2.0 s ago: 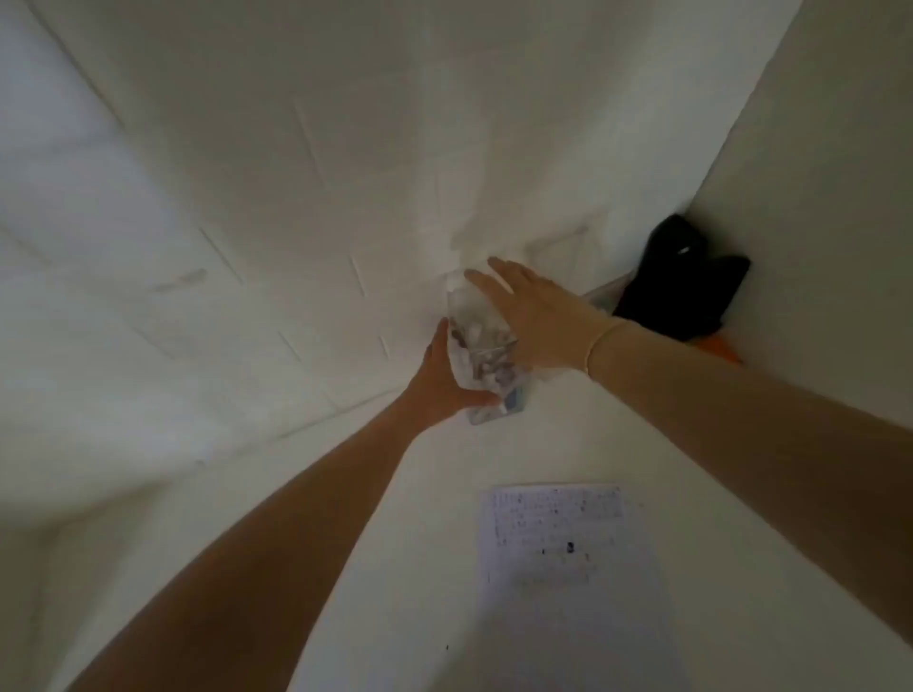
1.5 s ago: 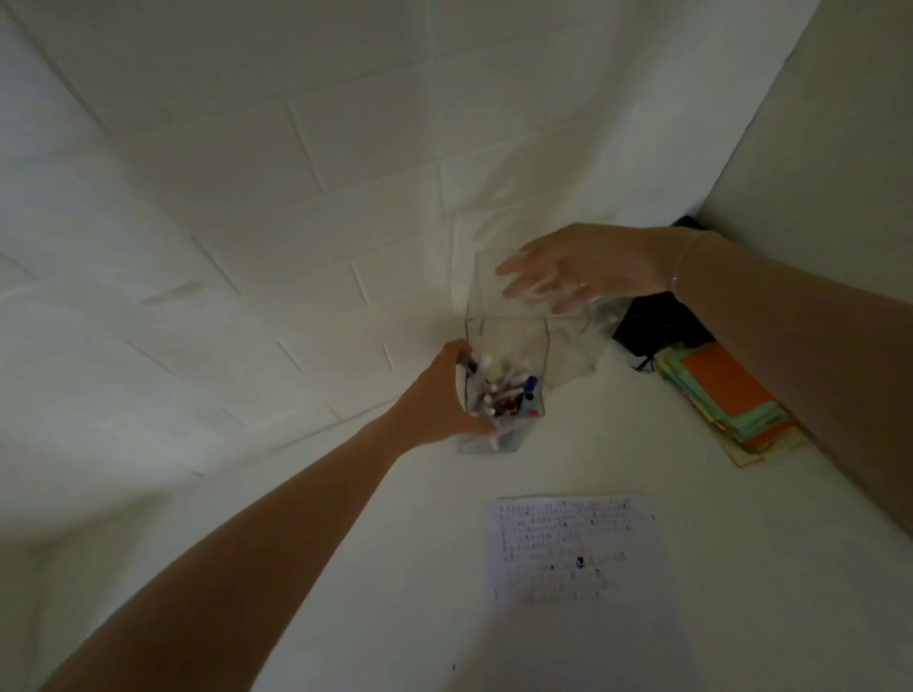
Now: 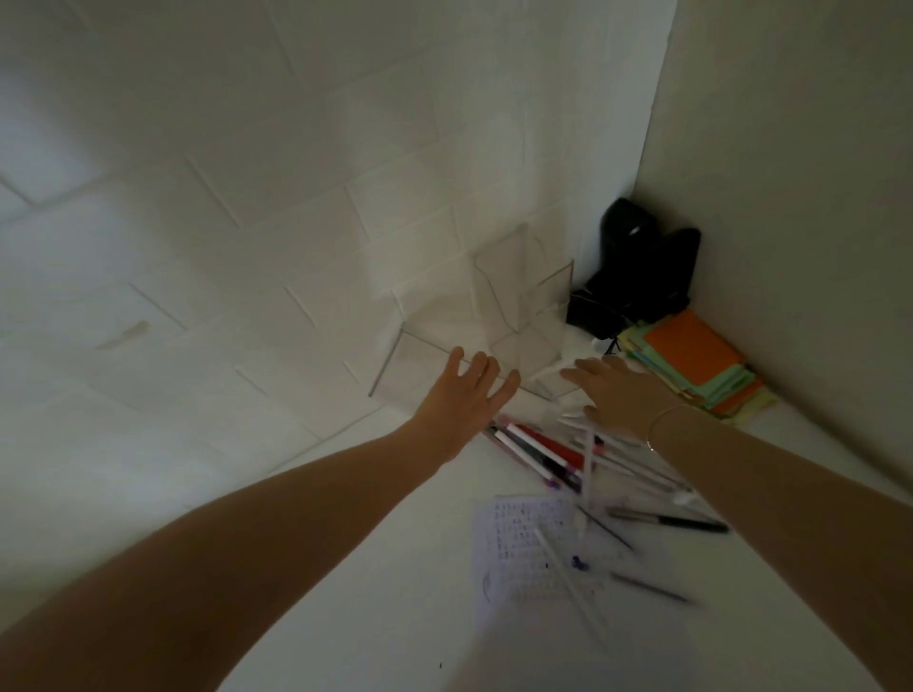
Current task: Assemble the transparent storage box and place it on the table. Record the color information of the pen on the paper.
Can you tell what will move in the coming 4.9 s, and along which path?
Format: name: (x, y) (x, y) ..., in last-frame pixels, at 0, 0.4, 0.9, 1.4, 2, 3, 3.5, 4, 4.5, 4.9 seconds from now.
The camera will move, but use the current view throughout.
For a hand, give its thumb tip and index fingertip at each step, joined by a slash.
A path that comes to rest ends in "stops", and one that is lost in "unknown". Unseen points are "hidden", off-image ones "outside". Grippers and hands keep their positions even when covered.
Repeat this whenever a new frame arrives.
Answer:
clear plastic box with hinged lid: (454, 378) (451, 366) (463, 353) (456, 375) (440, 413) (410, 350) (429, 359) (432, 352) (437, 369) (437, 369)
left hand: (447, 446)/(497, 374) (466, 411)/(504, 363) (447, 425)/(533, 378) (472, 401)/(507, 316) (441, 458)/(431, 359) (404, 402)/(365, 314) (428, 401)/(390, 356) (436, 419)/(413, 418) (528, 520)/(543, 529) (533, 628)/(557, 619)
right hand: (586, 402)/(562, 363) (578, 397)/(562, 348) (577, 404)/(573, 346) (603, 346)/(608, 317) (503, 279)/(500, 240) (427, 359)/(428, 267) (446, 358)/(444, 315) (462, 356)/(478, 293) (561, 500)/(552, 470) (597, 668)/(586, 625)

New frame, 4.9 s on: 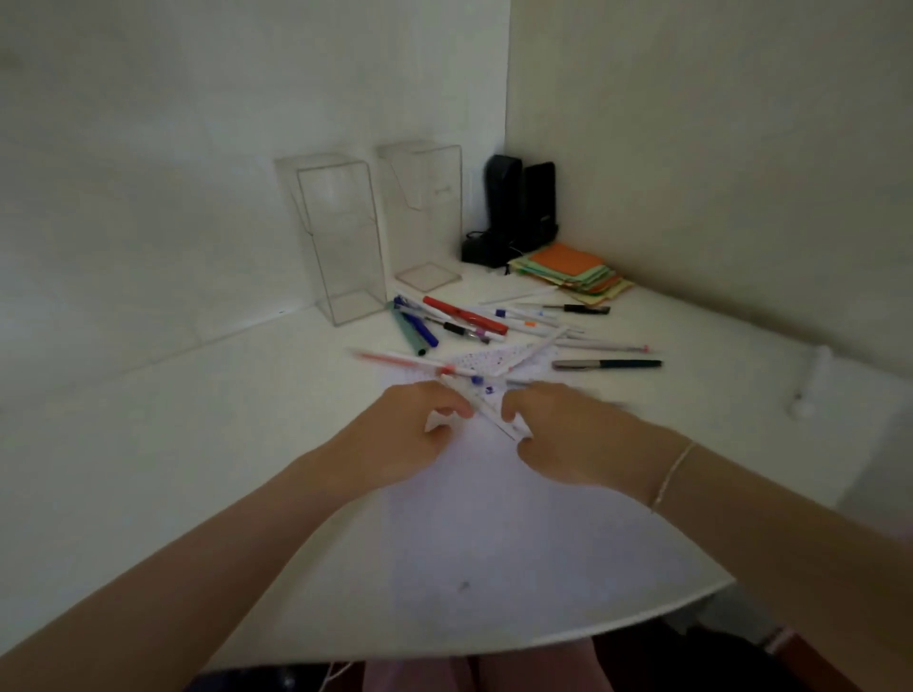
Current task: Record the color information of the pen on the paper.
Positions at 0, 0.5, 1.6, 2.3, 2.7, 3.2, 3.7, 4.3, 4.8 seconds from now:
white click pen with blue label: (492, 414) (489, 389) (498, 335) (499, 371) (517, 363) (513, 366) (515, 369) (510, 373) (512, 357)
left hand: (448, 421)/(473, 410) (466, 390)/(474, 378) (463, 455)/(464, 386) (453, 462)/(458, 375) (451, 458)/(454, 382) (452, 458)/(454, 385) (450, 457)/(454, 386) (449, 457)/(454, 386) (456, 409)/(462, 390)
right hand: (518, 432)/(502, 410) (505, 393)/(503, 384) (522, 272)/(502, 306) (456, 360)/(455, 393) (460, 366)/(470, 391) (450, 374)/(460, 403) (453, 388)/(463, 408) (450, 390)/(462, 412) (446, 360)/(467, 369)

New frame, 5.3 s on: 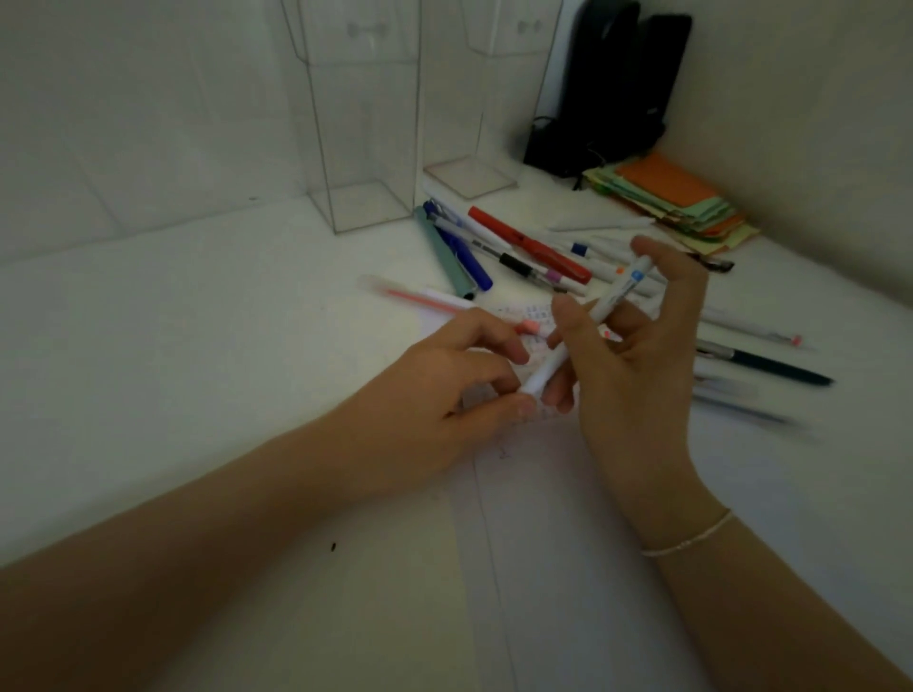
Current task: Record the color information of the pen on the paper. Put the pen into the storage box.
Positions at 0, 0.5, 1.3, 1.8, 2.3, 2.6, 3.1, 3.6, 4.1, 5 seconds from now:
clear plastic box with hinged lid: (359, 103) (359, 103) (375, 115) (370, 78) (416, 126) (422, 131) stops
white click pen with blue label: (588, 324) (616, 67) outside outside (402, 158) (406, 162) (413, 168) (420, 175) stops
white pen with pink band: (464, 302) (464, 302) (464, 302) (464, 302) (464, 302) (464, 302) (458, 296) (520, 249) (557, 237) (698, 226)
left hand: (534, 398)/(524, 403) (436, 265)/(439, 252) (375, 64)/outside outside outside outside (472, 122)/(417, 150) (425, 290)/(416, 287) (569, 308)/(565, 321) (607, 244)/(521, 284)
right hand: (560, 291)/(626, 232) (612, 16)/outside outside outside (387, 69)/(381, 78) (377, 122)/(381, 126) (475, 297)/(475, 284) (504, 257)/(508, 246) (538, 237)/(545, 221) (562, 205)/(584, 260)

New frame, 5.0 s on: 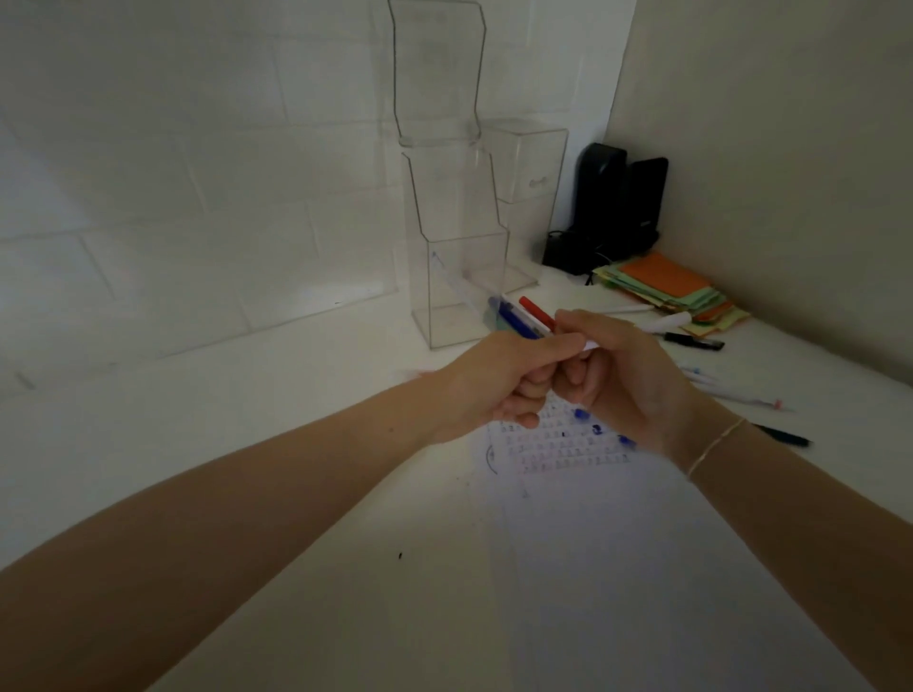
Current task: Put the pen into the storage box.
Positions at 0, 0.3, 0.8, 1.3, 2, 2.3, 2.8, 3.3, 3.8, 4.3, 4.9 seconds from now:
white pen with pink band: (628, 332) (622, 394) (594, 429) (593, 429) (615, 426) (620, 432) (620, 431) (616, 428) (606, 424) stops
left hand: (585, 338)/(526, 366) (531, 372)/(489, 414) (527, 425)/(491, 440) (529, 424)/(490, 441) (521, 420)/(501, 439) (536, 436)/(518, 443) (541, 440)/(528, 445) (471, 457)/(489, 439) (511, 428)/(528, 421) (524, 449)/(535, 436) (522, 414)/(529, 418)
right hand: (554, 313)/(567, 351) (560, 365)/(566, 385) (540, 434)/(552, 458) (538, 433)/(554, 459) (549, 402)/(565, 437) (598, 386)/(592, 420) (586, 386)/(591, 419) (591, 385)/(597, 418) (597, 384)/(581, 416) (595, 384)/(577, 424) (599, 381)/(581, 414)

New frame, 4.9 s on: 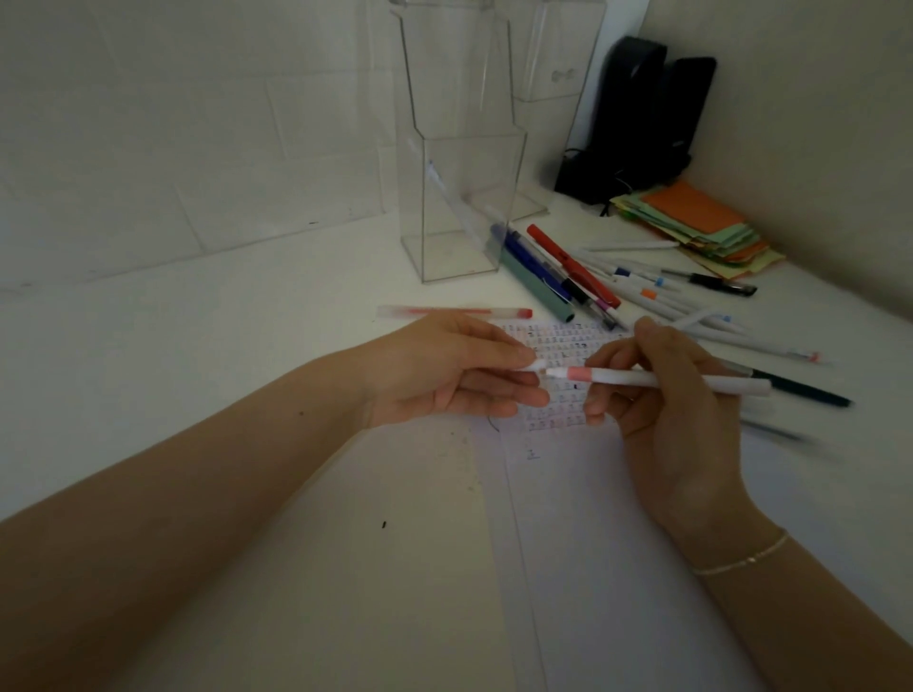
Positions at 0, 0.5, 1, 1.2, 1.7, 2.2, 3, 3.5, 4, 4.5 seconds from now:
white pen with pink band: (656, 380) (634, 378) (608, 419) (677, 353) outside outside hidden hidden hidden hidden
thick white pen with dark print: hidden hidden hidden outside outside outside outside (813, 309) (608, 334) (688, 315)
left hand: (535, 362)/(543, 367) (539, 367)/(538, 370) (547, 360)/(562, 407) (567, 301)/(586, 337) outside outside (873, 462)/(892, 461) (780, 352)/(758, 343) (588, 337)/(565, 326) (634, 351)/(653, 317)
right hand: (635, 325)/(613, 366) (611, 330)/(589, 362) (556, 365)/(549, 401) (620, 306)/(631, 339) outside outside outside (762, 304)/(780, 288) (616, 359)/(602, 328) (612, 298)/(624, 325)

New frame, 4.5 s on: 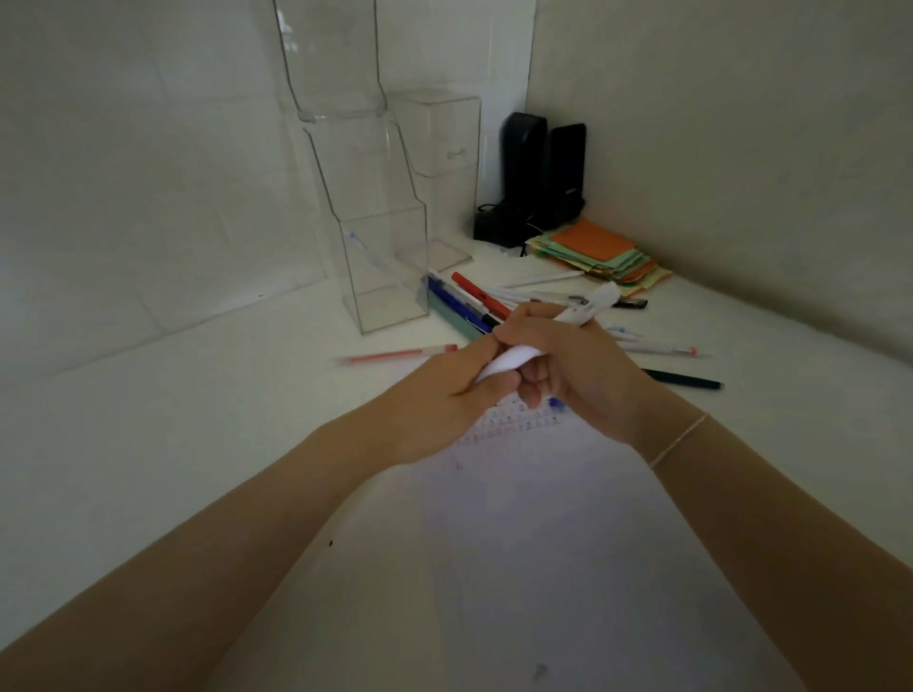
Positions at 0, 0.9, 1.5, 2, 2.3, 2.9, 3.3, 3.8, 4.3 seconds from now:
thick white pen with dark print: (546, 334) (533, 383) (533, 381) (573, 395) (545, 394) (570, 378) outside outside hidden
left hand: (518, 367)/(535, 338) (449, 409)/(434, 407) (449, 411)/(432, 407) (452, 403)/(459, 368) (459, 415)/(456, 398) (500, 366)/(514, 401) (797, 429)/(788, 436) (877, 548)/(850, 501) (806, 401)/(839, 401)
right hand: (496, 328)/(504, 348) (480, 405)/(498, 425) (484, 403)/(499, 420) (492, 360)/(509, 378) (499, 371)/(502, 386) (505, 345)/(527, 381) outside outside outside

